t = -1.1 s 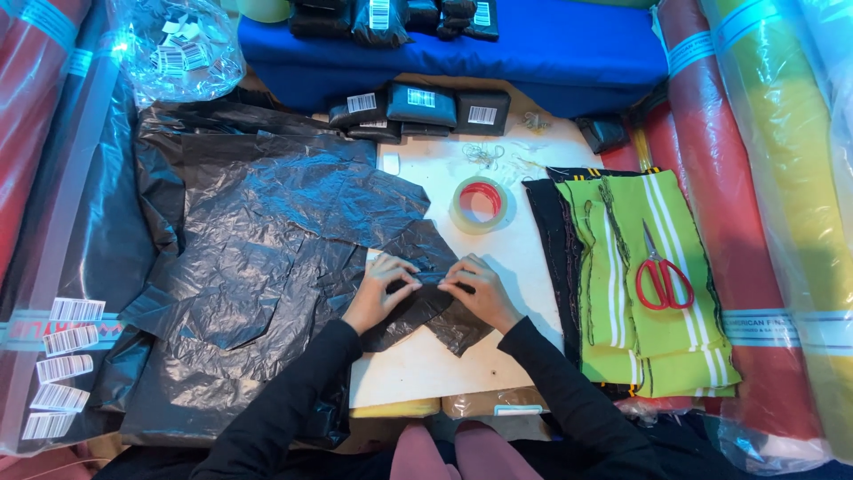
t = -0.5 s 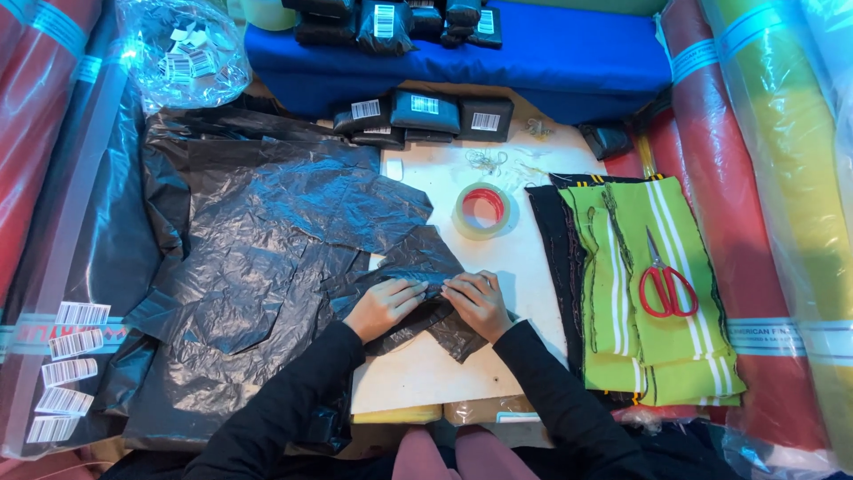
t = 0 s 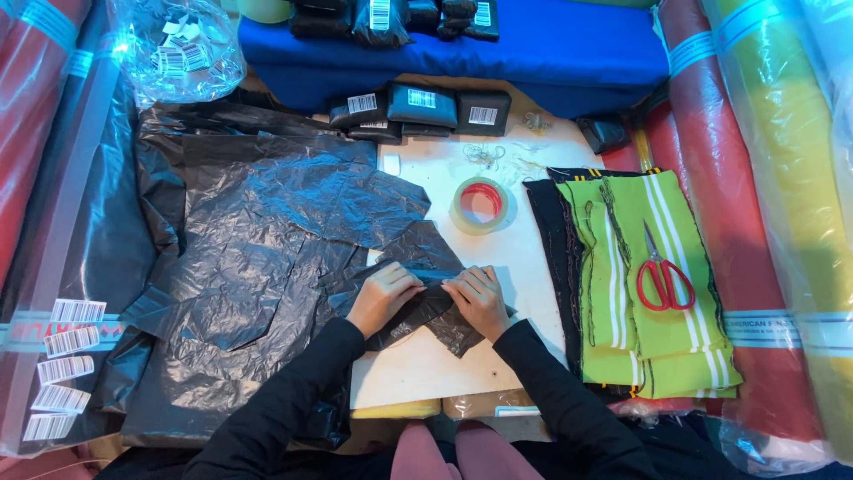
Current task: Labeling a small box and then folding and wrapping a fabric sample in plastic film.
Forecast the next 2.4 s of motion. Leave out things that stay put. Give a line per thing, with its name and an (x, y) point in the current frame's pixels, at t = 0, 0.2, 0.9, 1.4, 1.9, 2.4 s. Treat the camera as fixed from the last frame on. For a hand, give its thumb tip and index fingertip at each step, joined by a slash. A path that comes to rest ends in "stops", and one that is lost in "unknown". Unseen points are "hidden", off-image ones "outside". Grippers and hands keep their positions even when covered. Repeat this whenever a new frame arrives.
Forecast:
left hand: (424, 286)/(419, 286) (424, 280)/(415, 279) (419, 266)/(412, 263) (400, 251)/(397, 248) (433, 287)/(425, 264) (445, 294)/(427, 260)

